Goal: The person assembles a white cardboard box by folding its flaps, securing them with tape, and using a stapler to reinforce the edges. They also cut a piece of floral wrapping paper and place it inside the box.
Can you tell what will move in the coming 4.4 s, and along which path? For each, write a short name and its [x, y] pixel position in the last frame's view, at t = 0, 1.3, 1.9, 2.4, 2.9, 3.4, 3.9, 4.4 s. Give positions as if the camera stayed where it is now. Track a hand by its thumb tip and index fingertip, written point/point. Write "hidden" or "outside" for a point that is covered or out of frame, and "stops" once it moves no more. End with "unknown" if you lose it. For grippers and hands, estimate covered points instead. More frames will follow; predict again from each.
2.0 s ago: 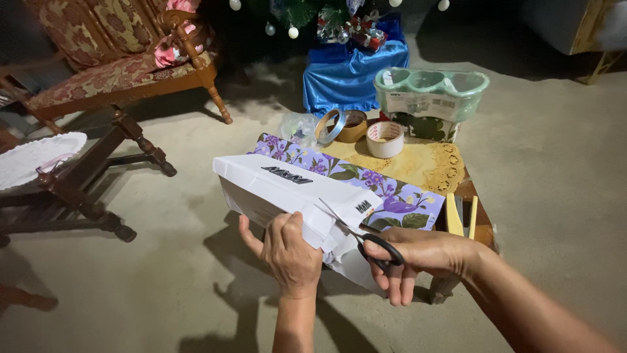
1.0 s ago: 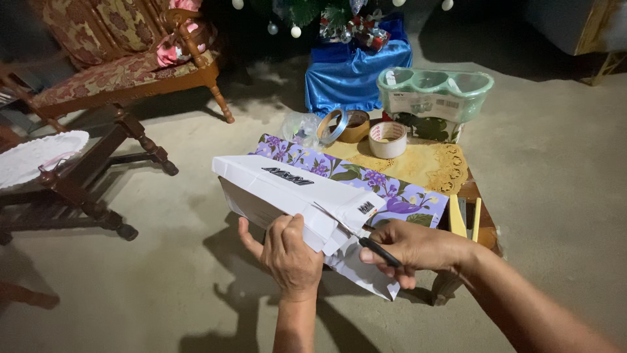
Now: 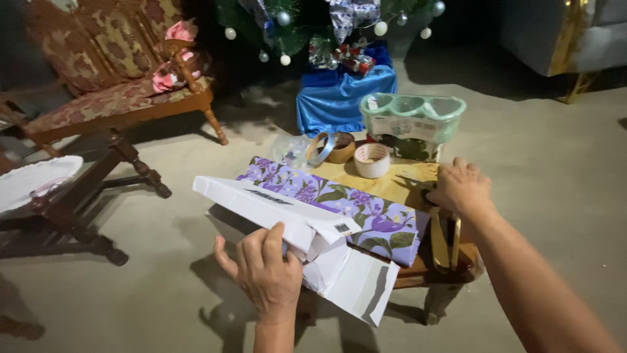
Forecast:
white cardboard box: [289, 235] [289, 237] [286, 242] [282, 233] [286, 232] [282, 244] [280, 249] [279, 251]
black-handled scissors: [427, 190] [414, 188] stops
left hand: [279, 241]/[277, 225] [276, 214]/[273, 210] [281, 233]/[274, 209] [276, 225]/[279, 211] [275, 225]/[280, 211] [265, 224]/[271, 213] [280, 221]/[270, 220] [259, 224]/[260, 187]
right hand: [429, 198]/[444, 174] [327, 257]/[310, 195] [326, 215]/[317, 205] [328, 225]/[307, 218] [315, 239]/[301, 215] [328, 231]/[312, 210] [330, 223]/[317, 204] [327, 222]/[314, 200]

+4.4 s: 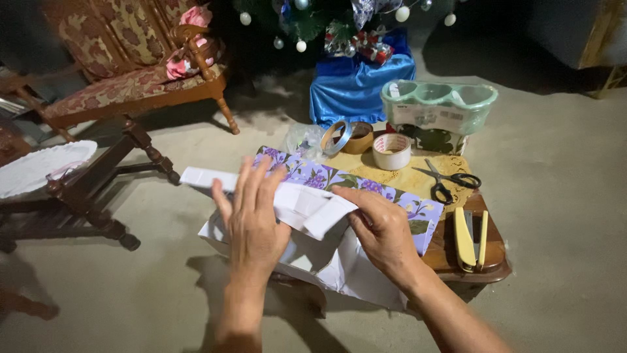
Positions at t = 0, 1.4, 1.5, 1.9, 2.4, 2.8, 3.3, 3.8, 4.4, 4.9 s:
left hand: [278, 211]/[281, 173] [289, 196]/[310, 180] [293, 194]/[308, 183] [287, 200]/[301, 184] [327, 236]/[309, 186] [308, 227]/[307, 190] [309, 209]/[307, 191] [310, 210]/[308, 196] [299, 204]/[302, 197] [299, 201]/[304, 187]
right hand: [349, 212]/[337, 189] [341, 214]/[320, 183] [337, 214]/[314, 181] [335, 210]/[315, 188] [326, 213]/[320, 195] [364, 203]/[346, 176] [333, 223]/[320, 200] [329, 227]/[323, 202] [326, 211]/[327, 198] [326, 218]/[324, 180]

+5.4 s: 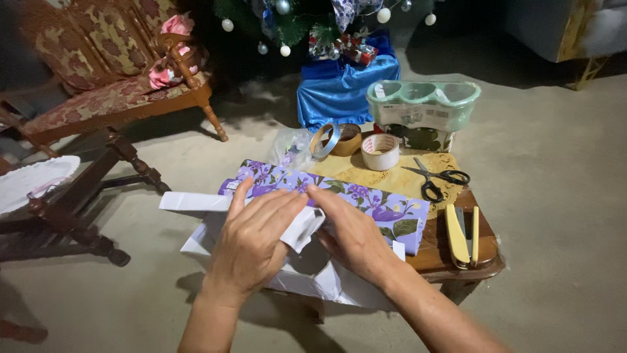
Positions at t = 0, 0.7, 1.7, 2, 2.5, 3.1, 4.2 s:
left hand: [280, 233]/[300, 197] [278, 219]/[282, 207] [297, 226]/[300, 213] [303, 239]/[306, 216] [303, 247]/[300, 208] [295, 242]/[293, 213] [318, 222]/[291, 174]
right hand: [319, 235]/[315, 191] [326, 232]/[315, 215] [323, 218]/[313, 207] [320, 216]/[317, 208] [320, 227]/[316, 210] [324, 224]/[314, 210] [343, 206]/[333, 189]

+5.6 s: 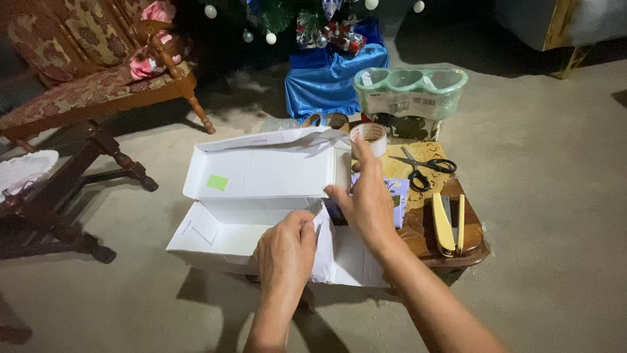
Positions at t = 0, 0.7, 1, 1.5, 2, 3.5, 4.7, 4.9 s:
black-handled scissors: [419, 166] [419, 166] [419, 166] [419, 166] [419, 166] [438, 153] [375, 302] [377, 298]
left hand: [309, 224]/[308, 219] [303, 227]/[305, 219] [305, 234]/[309, 231] [322, 246]/[311, 228] [317, 241]/[307, 229] [330, 243]/[309, 243] [322, 255]/[327, 246] [320, 254]/[323, 246]
right hand: [334, 186]/[362, 143] [328, 249]/[328, 229] [325, 245]/[326, 231] [326, 240]/[327, 223] [342, 296]/[332, 274] [448, 171]/[459, 162] [383, 332]/[396, 305] [386, 328]/[400, 293]

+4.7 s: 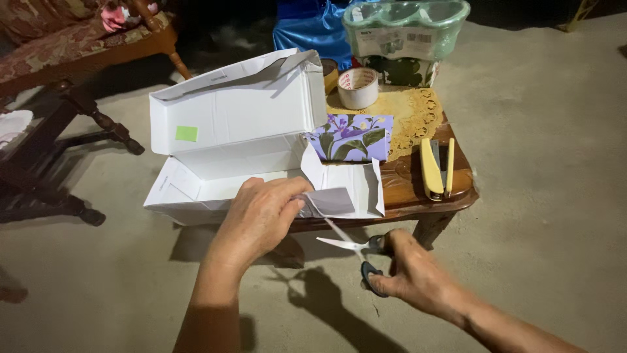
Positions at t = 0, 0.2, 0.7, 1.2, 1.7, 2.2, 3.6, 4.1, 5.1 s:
black-handled scissors: [361, 250] [362, 245] [351, 234] [346, 227] [359, 220] [355, 216] [361, 217] [371, 222] [435, 105]
left hand: [303, 199]/[309, 191] [302, 200]/[306, 192] [305, 192]/[312, 179] [309, 196]/[318, 187] [305, 192]/[315, 179] [304, 193]/[316, 186] [306, 202]/[314, 185] [300, 202]/[313, 182] [305, 202]/[303, 194]
right hand: [369, 280]/[383, 255] [372, 276]/[388, 243] [363, 264]/[388, 229] [364, 255]/[387, 218] [380, 243]/[390, 194] [377, 235]/[375, 196] [382, 233]/[375, 199] [395, 234]/[384, 198] [463, 108]/[467, 96]

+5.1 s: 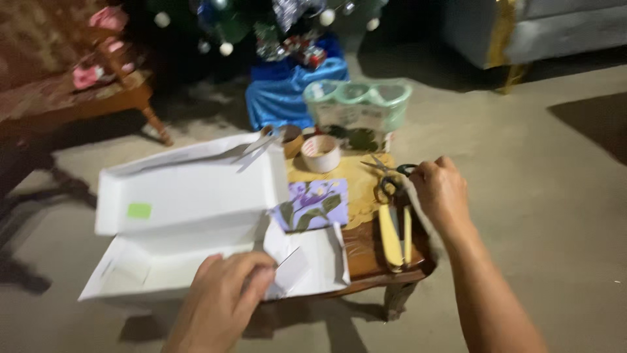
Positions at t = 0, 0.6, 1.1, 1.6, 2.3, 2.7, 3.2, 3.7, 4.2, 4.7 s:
white cardboard box: [206, 227] [212, 227] [207, 225] [211, 223] [214, 223] [213, 224] [218, 219] stops
black-handled scissors: [390, 173] [368, 178] stops
left hand: [266, 277]/[265, 267] [275, 293]/[260, 270] [274, 274]/[256, 275] [267, 236]/[261, 228] [269, 241]/[260, 248] [270, 249]/[260, 244] [275, 242]/[260, 248] [271, 225]/[265, 245] [258, 235]/[261, 229] [271, 242]/[257, 236]
right hand: [413, 177]/[416, 166] [320, 258]/[281, 221] [307, 253]/[279, 212] [295, 257]/[295, 245] [281, 245]/[283, 230] [282, 248]/[283, 220] [282, 280]/[286, 237] [271, 283]/[281, 225] [285, 247]/[289, 236] [291, 243]/[287, 229]

